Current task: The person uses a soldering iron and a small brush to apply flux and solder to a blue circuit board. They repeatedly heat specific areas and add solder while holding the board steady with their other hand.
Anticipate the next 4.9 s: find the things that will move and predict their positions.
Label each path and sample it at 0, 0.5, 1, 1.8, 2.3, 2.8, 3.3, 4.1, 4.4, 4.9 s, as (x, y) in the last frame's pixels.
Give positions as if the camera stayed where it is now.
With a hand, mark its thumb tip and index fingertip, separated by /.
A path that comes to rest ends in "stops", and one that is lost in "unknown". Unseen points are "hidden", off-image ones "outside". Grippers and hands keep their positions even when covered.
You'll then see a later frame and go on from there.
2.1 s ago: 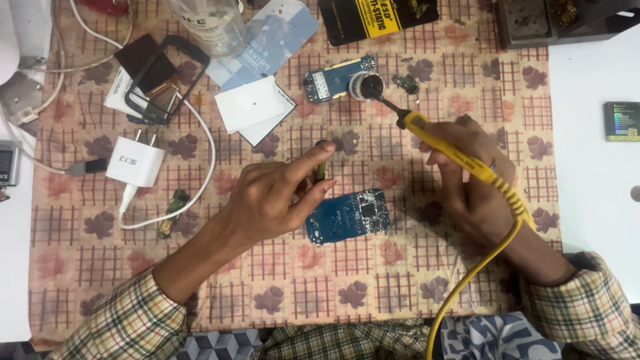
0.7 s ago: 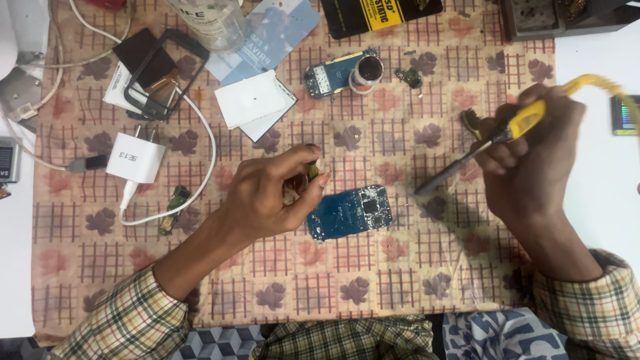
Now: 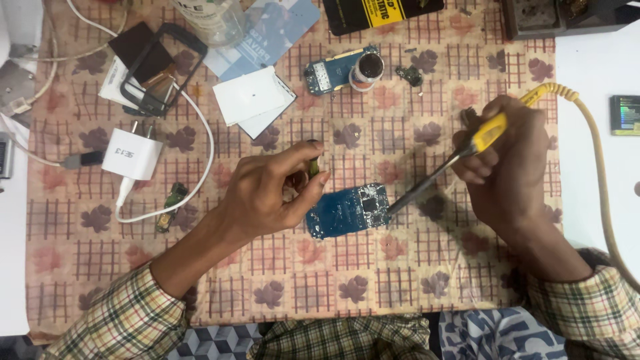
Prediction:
yellow soldering iron: (484, 137) (428, 169) (415, 183) (413, 197) (414, 203) (412, 209) (409, 212) (402, 192) (406, 206) (408, 211)
left hand: (322, 174)/(312, 153) (323, 181)/(317, 151) (301, 155)/(304, 130) (306, 158)/(304, 131) (307, 157)/(302, 130) (307, 158)/(302, 130) (307, 159)/(302, 132) (310, 167)/(310, 137) (312, 167)/(306, 140) (314, 165)/(304, 138)
right hand: (524, 102)/(489, 125) (456, 149)/(431, 156) (435, 171)/(415, 171) (436, 196)/(417, 184) (439, 211)/(476, 183) (435, 215)/(466, 191) (429, 219)/(423, 197) (423, 192)/(417, 168) (427, 215)/(441, 190) (431, 216)/(453, 200)

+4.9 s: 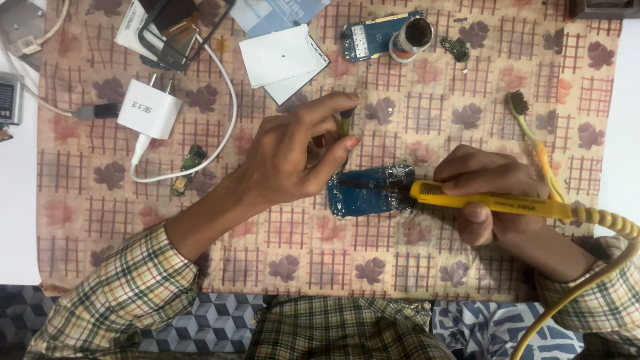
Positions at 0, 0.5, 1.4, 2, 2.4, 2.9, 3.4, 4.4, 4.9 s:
left hand: (351, 134)/(346, 101) (351, 137)/(345, 107) (353, 153)/(347, 130) (350, 152)/(344, 129) (348, 144)/(344, 120) (348, 142)/(343, 113) (349, 141)/(348, 106) (345, 131)/(340, 87) (344, 130)/(339, 87)
right hand: (475, 205)/(514, 194) (481, 214)/(485, 183) (478, 218)/(464, 192) (477, 218)/(482, 182) (480, 213)/(514, 183) (483, 217)/(488, 186) (484, 219)/(521, 213) (467, 210)/(484, 195) (467, 210)/(487, 199)

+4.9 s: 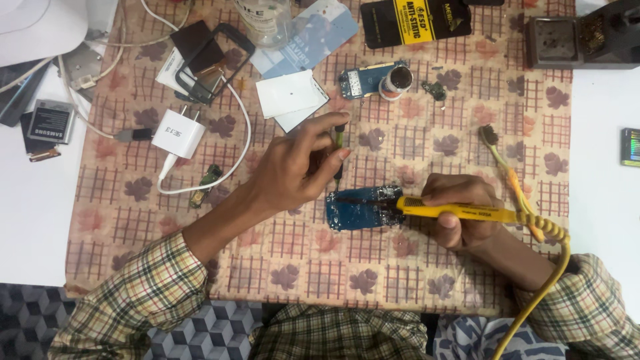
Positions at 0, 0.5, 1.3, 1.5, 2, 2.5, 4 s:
yellow soldering iron: (432, 208) (432, 209) (499, 183) (518, 148) (472, 130) (447, 209) (421, 218)
right hand: (448, 216)/(461, 200) (450, 215)/(485, 204) (536, 197)/(526, 185) (532, 148)/(526, 138) (481, 133)/(479, 121) (480, 219)/(473, 205) (442, 235)/(441, 217)

